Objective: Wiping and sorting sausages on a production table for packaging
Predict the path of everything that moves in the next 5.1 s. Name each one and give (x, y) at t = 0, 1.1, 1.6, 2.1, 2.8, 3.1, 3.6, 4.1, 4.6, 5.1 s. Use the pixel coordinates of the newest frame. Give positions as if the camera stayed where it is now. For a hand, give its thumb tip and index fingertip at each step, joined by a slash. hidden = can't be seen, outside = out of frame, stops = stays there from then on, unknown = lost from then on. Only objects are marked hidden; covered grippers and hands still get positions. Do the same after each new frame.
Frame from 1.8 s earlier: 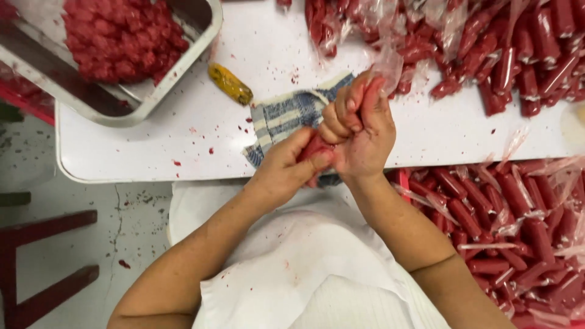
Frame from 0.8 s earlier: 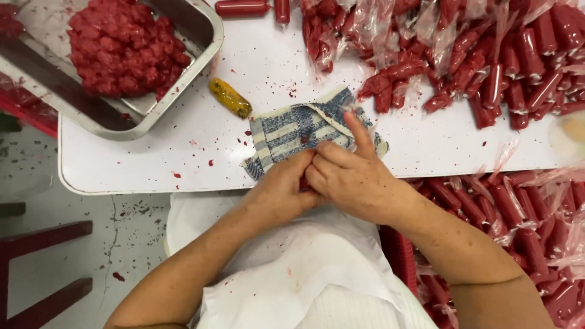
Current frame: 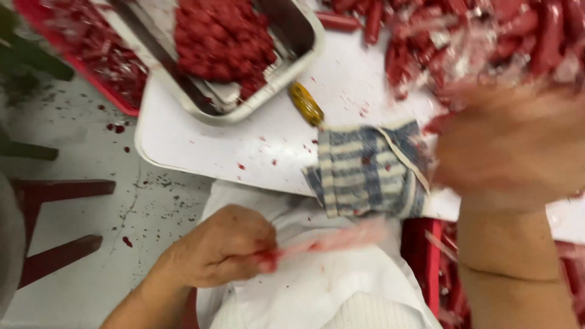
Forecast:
red sausage in clear plastic casing: (265, 258) (421, 199) (411, 185) (405, 192) (353, 178) (354, 233) (362, 146) (375, 177) (384, 177) (397, 171)
left hand: (273, 257)/(267, 256) (449, 151)/(433, 169) (415, 184)/(411, 158) (412, 177)/(418, 189) (322, 216)/(322, 225) (358, 206)/(354, 208) (378, 173)/(379, 190) (372, 172)/(363, 180) (393, 202)/(384, 177) (404, 179)/(404, 146)
right hand: (441, 185)/(452, 144) (418, 200)/(410, 212) (408, 178)/(404, 191) (407, 184)/(384, 190) (348, 214)/(338, 208) (386, 221)/(386, 217) (392, 163)/(383, 166) (377, 177)/(373, 186) (383, 176)/(383, 167) (381, 173)/(406, 153)

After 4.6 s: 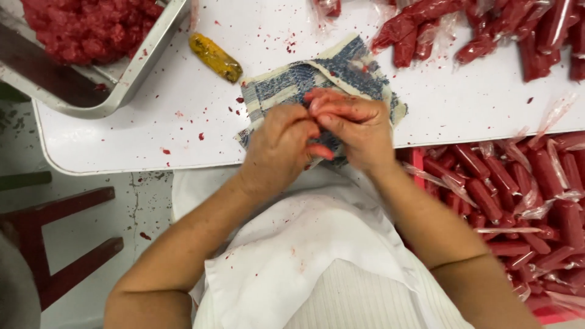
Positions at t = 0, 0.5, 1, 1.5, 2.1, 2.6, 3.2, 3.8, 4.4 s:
red sausage in clear plastic casing: (316, 123) (329, 113) outside outside hidden hidden hidden hidden hidden
bunch of plastic-wrapped red sausages: (411, 20) (411, 20) (411, 20) (411, 20) outside outside outside outside outside
left hand: (331, 151)/(316, 124) (326, 123)/(321, 81) (328, 124)/(334, 124) outside outside unknown
right hand: (316, 123)/(315, 112) (318, 119)/(344, 86) (316, 136)/(308, 120) (349, 41)/outside (298, 107)/(288, 83) (294, 123)/(283, 103) (288, 120)/(280, 108) (292, 120)/(286, 117) (291, 118)/(277, 104)

